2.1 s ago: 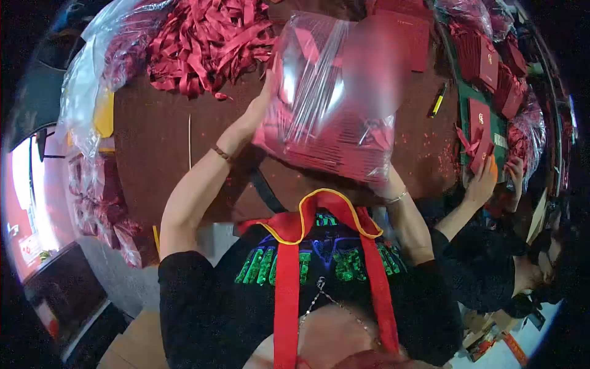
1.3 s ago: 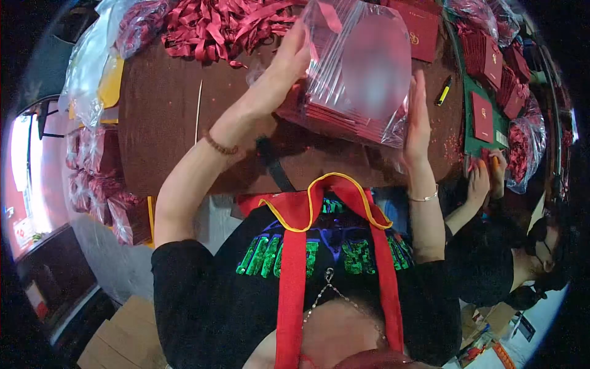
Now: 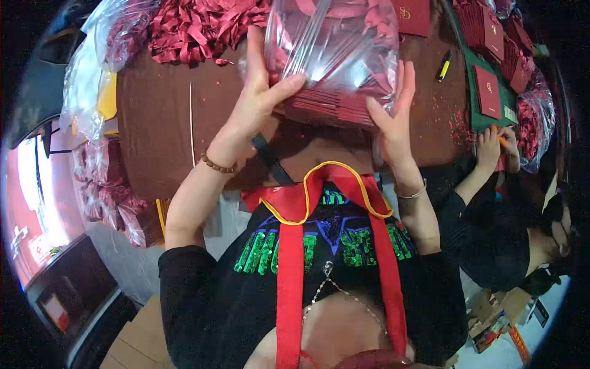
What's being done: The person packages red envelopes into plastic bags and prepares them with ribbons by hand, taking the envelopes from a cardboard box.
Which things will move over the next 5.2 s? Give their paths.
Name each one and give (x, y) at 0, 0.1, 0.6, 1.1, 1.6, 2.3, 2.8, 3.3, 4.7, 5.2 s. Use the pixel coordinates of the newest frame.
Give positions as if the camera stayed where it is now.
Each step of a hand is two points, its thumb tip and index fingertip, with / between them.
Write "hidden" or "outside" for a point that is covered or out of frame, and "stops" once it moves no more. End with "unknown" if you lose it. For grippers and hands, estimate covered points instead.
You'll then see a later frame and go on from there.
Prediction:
clear plastic bag packed with red envelopes: (332, 57) (330, 58) (333, 55) (324, 49) (329, 48) (262, 30) (262, 12) (249, 22) (352, 51) (285, 39)
left hand: (302, 78)/(261, 28) (296, 77)/(251, 35) (298, 68)/(271, 32) (254, 37)/(261, 25) (268, 20)/(288, 21) outside (237, 10)/outside outside (272, 12)/(297, 22) (302, 20)/outside
right hand: (375, 94)/(405, 61) (386, 91)/(407, 62) (383, 84)/(396, 59) (389, 73)/(396, 54) (400, 39)/(373, 36) outside outside outside (425, 50)/(400, 34) (354, 51)/(358, 41)

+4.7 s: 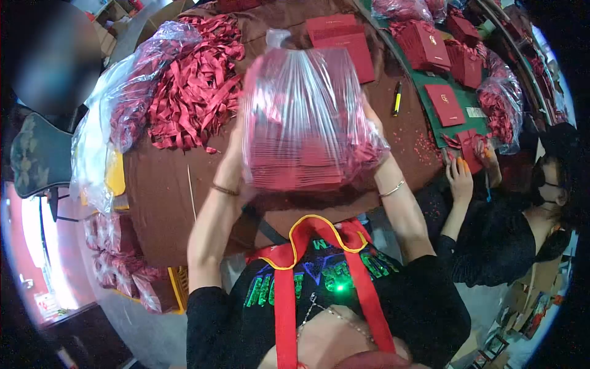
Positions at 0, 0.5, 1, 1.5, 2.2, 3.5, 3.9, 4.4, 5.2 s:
clear plastic bag packed with red envelopes: (306, 120) (252, 124) (244, 123) (240, 121) (242, 120) (251, 125) (263, 109) (265, 109) (256, 116)
thin wooden stick: (192, 196) (192, 196) (192, 196) (192, 196) (192, 196) (192, 196) (192, 196) (176, 186) (154, 173)
left hand: (239, 102)/(262, 105) (261, 107)/(243, 81) (223, 129)/(220, 108) (252, 141)/(231, 102) (197, 128)/(212, 98) (174, 129)/(208, 106) (276, 141)/(269, 96) (200, 130)/(197, 110) (170, 178)/(169, 176)
right hand: (363, 97)/(341, 92) (310, 118)/(313, 108) (250, 97)/(244, 71) (256, 76)/(242, 64) (247, 66)/(242, 45) (242, 90)/(237, 53) (254, 61)/(257, 43) (260, 59)/(260, 42) (251, 71)/(243, 52)

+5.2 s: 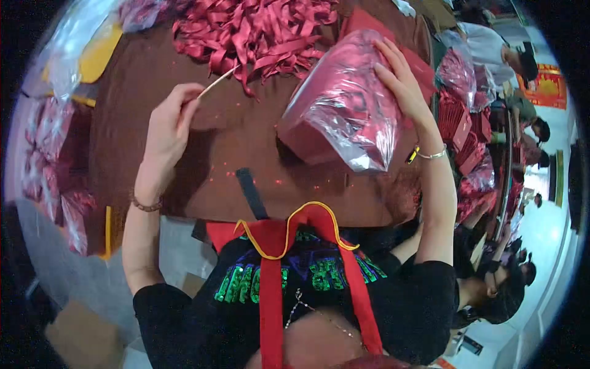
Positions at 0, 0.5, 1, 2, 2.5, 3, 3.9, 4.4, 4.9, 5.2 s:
clear plastic bag packed with red envelopes: (343, 101) (339, 118) (334, 103) (323, 92) (366, 120) (383, 143) (305, 103) (304, 107) (309, 105) (310, 106)
thin wooden stick: (208, 88) hidden hidden (296, 40) (300, 93) (361, 91) outside outside outside outside
left hand: (201, 101)/(199, 96) (376, 85)/(379, 79) (429, 73)/(429, 65) (319, 58)/(323, 62) (335, 68)/(340, 70) (378, 109)/(378, 114) (403, 56)/(396, 38) (387, 59)/(379, 54) (379, 76)/(371, 72) (359, 86)/(354, 80)
right hand: (380, 67)/(379, 41) (376, 72)/(379, 42) (403, 56)/(405, 36) (416, 109)/(401, 102) (418, 133)/(407, 117) (435, 150)/(415, 138) (381, 91)/(395, 71) (376, 95)/(388, 72) (380, 95)/(387, 73) (382, 98)/(389, 74)

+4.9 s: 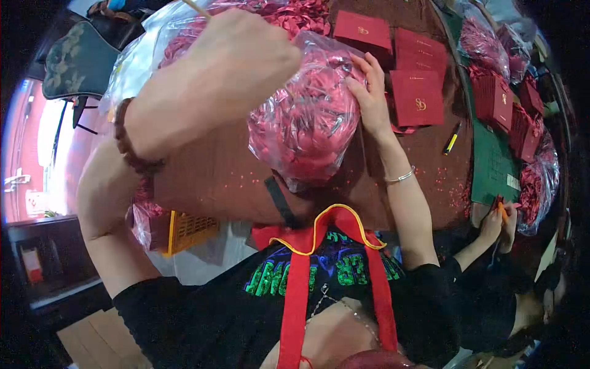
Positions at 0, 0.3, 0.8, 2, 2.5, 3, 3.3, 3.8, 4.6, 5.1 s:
clear plastic bag packed with red envelopes: (306, 113) (307, 112) (301, 105) (299, 125) (299, 125) (299, 125) (299, 125) (300, 127) (316, 105) (315, 106)
thin wooden stick: (197, 9) (224, 28) hidden (215, 43) (229, 42) (209, 124) (206, 144) (210, 140) stops
left hand: (270, 67)/(266, 68) (271, 81)/(267, 79) (291, 10)/(287, 10) (247, 95)/(241, 93) (258, 104)/(256, 97) unknown
right hand: (350, 81)/(356, 58) (351, 83)/(357, 59) (302, 116)/(308, 87) unknown

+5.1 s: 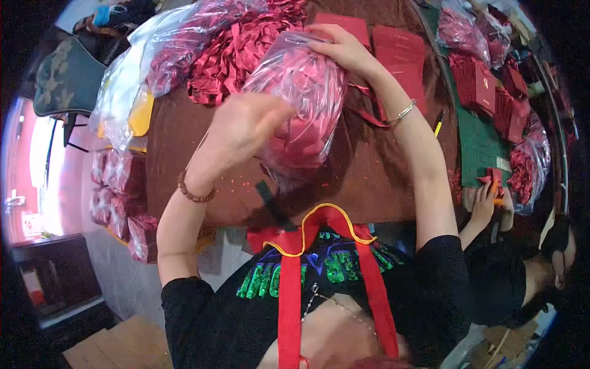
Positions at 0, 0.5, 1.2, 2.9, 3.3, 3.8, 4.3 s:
left hand: (288, 109)/(281, 91) (320, 95)/(315, 57) (272, 60)/(267, 52) (290, 72)/(301, 59) (316, 127)/(331, 84) (239, 46)/(266, 28) (271, 89)/(292, 96)
right hand: (307, 48)/(305, 32) (317, 46)/(319, 56) (341, 101)/(337, 90) (319, 51)/(333, 37) (315, 63)/(318, 46) (353, 83)/(359, 76) (343, 103)/(346, 81)

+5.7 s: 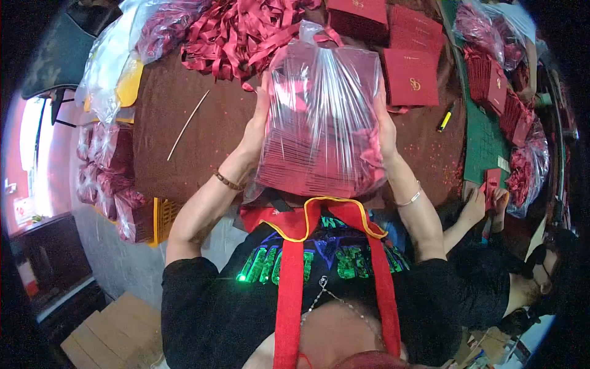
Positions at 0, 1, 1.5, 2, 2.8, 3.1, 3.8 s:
clear plastic bag packed with red envelopes: (321, 120) (320, 118) (315, 116) (311, 118) (304, 111) (307, 112) (314, 106)
left hand: (259, 87)/(279, 79) (279, 72)/(281, 58) (266, 48)/(293, 55) (273, 58)/(277, 50) (264, 89)/(275, 77) (262, 102)/(275, 90) (273, 116)/(280, 91)
right hand: (380, 93)/(372, 79) (371, 67)/(361, 59) (369, 64)/(362, 55) (296, 84)/(279, 54) (304, 77)/(284, 61) (300, 81)/(285, 64) (387, 49)/(375, 32)

